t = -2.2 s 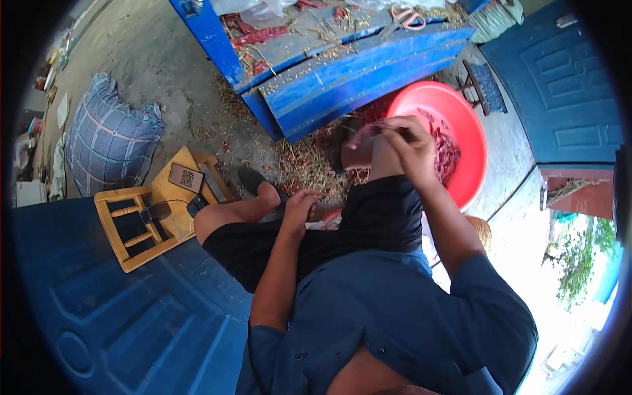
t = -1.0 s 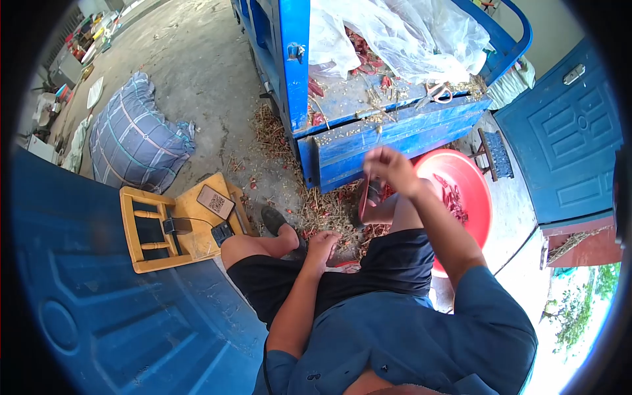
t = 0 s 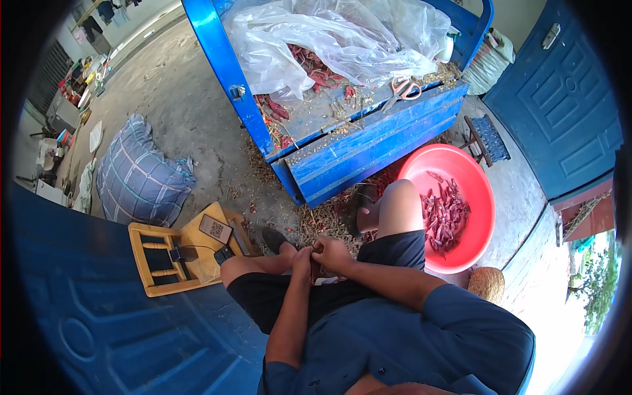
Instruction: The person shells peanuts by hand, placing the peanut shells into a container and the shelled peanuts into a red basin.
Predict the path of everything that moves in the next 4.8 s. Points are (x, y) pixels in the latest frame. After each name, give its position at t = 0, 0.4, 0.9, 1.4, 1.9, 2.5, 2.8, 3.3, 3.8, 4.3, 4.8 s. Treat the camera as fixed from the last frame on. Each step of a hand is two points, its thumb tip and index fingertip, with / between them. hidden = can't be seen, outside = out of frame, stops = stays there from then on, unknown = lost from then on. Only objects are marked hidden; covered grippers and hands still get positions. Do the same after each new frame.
long dried red chili: (315, 269) (317, 269) (322, 274) (320, 274) (320, 260) (308, 260) (315, 262) (424, 174) hidden hidden hidden
left hand: (309, 247)/(317, 251) (315, 254)/(320, 254) (326, 262)/(330, 256) (325, 266)/(330, 263) (321, 247)/(325, 246) (306, 258)/(310, 252) (316, 258)/(319, 256) (326, 256)/(330, 255) (324, 252)/(328, 250) stops
right hand: (314, 255)/(319, 248) (315, 253)/(320, 251) (325, 252)/(324, 253) (325, 259)/(325, 257) (322, 236)/(325, 237) (348, 235)/(337, 231) (326, 255)/(321, 243) (446, 168)/(445, 167) (334, 103)/(339, 86) (309, 109)/(306, 100) (327, 110)/(321, 96)

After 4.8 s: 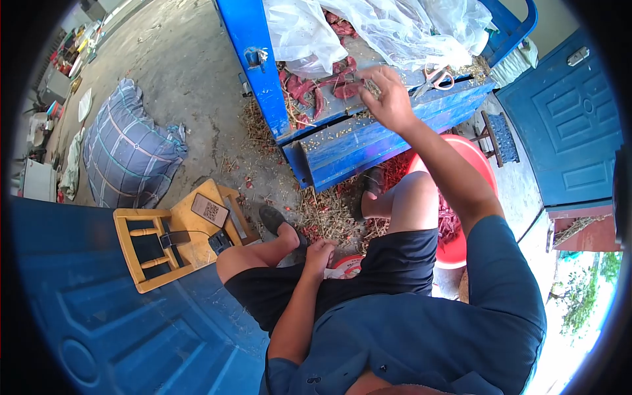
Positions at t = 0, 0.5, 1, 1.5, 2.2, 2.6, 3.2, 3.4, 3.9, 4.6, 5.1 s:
slim dried red chili: (319, 102) (317, 105) (344, 242) (326, 262) (329, 256) (328, 256) (318, 258) (329, 257) (344, 243) hidden hidden
left hand: (332, 246)/(336, 244) (333, 248)/(337, 246) (334, 247)/(339, 245) (319, 243)/(327, 241) (327, 244)/(333, 244) (328, 244)/(333, 247) (320, 248)/(324, 243) (328, 248)/(333, 245) (336, 249)/(341, 246) (335, 250)/(340, 246) (328, 248)/(333, 244)
right hand: (362, 91)/(357, 74) (317, 99)/(323, 91) (346, 237)/(342, 232) (327, 261)/(325, 253) (334, 242)/(334, 239) (333, 240)/(335, 239) (345, 232)/(342, 230) (339, 243)/(333, 232) (364, 234)/(364, 231) (403, 192)/(410, 187) (334, 96)/(339, 89)

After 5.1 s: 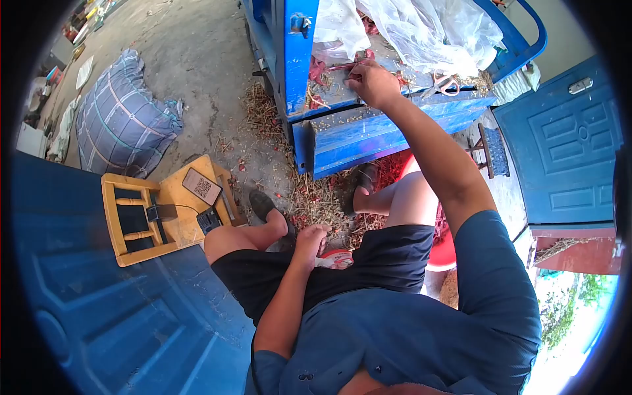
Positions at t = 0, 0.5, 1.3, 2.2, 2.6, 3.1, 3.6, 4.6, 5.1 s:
wide dried red chili: (354, 78) (345, 185) (317, 245) (327, 246) (325, 229) (328, 221) (328, 223) (333, 225) hidden
left hand: (324, 233)/(329, 230) (328, 235)/(333, 232) (309, 227)/(317, 227) (328, 235)/(332, 238) (324, 224)/(327, 226) (325, 223)/(326, 226) (326, 226)/(326, 227) (328, 233)/(331, 234) (338, 230)/(341, 232)
right hand: (351, 83)/(355, 77) (356, 182)/(354, 180) (318, 239)/(319, 232) (331, 231)/(332, 230) (329, 213)/(331, 214) (336, 215)/(338, 211) (337, 213)/(339, 210) (344, 217)/(343, 216) (473, 183)/(479, 173)

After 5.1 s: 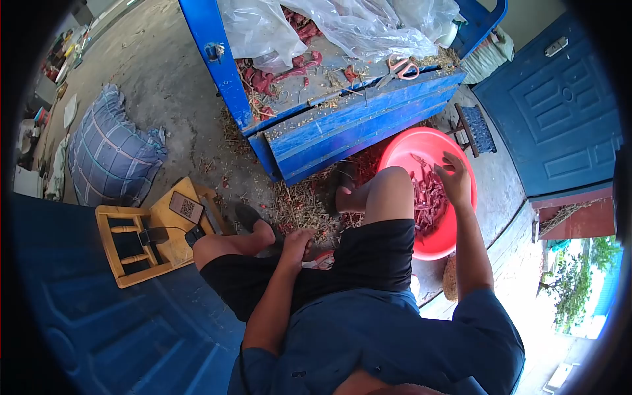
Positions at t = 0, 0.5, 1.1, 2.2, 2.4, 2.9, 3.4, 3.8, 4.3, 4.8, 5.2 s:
wrinkled dried red chili: (313, 61) (306, 60) (353, 121) (303, 244) (303, 244) (304, 241) (306, 232) (312, 232) (303, 224) (307, 233) (306, 237)
left hand: (311, 232)/(314, 233) (291, 234)/(294, 232) (304, 233)/(308, 232) (297, 235)/(305, 238) (298, 234)/(303, 236) (302, 233)/(305, 235) (304, 232)/(304, 229) (309, 236)/(310, 231) (305, 234)/(305, 232) stops
right hand: (442, 163)/(448, 152) (309, 53)/(309, 43) (355, 120)/(352, 115) (301, 235)/(302, 236) (303, 231)/(305, 230) (303, 228)/(304, 226) (308, 215)/(308, 218) (318, 228)/(317, 224) (297, 210)/(298, 214) (295, 212)/(299, 216) (304, 202)/(303, 204)

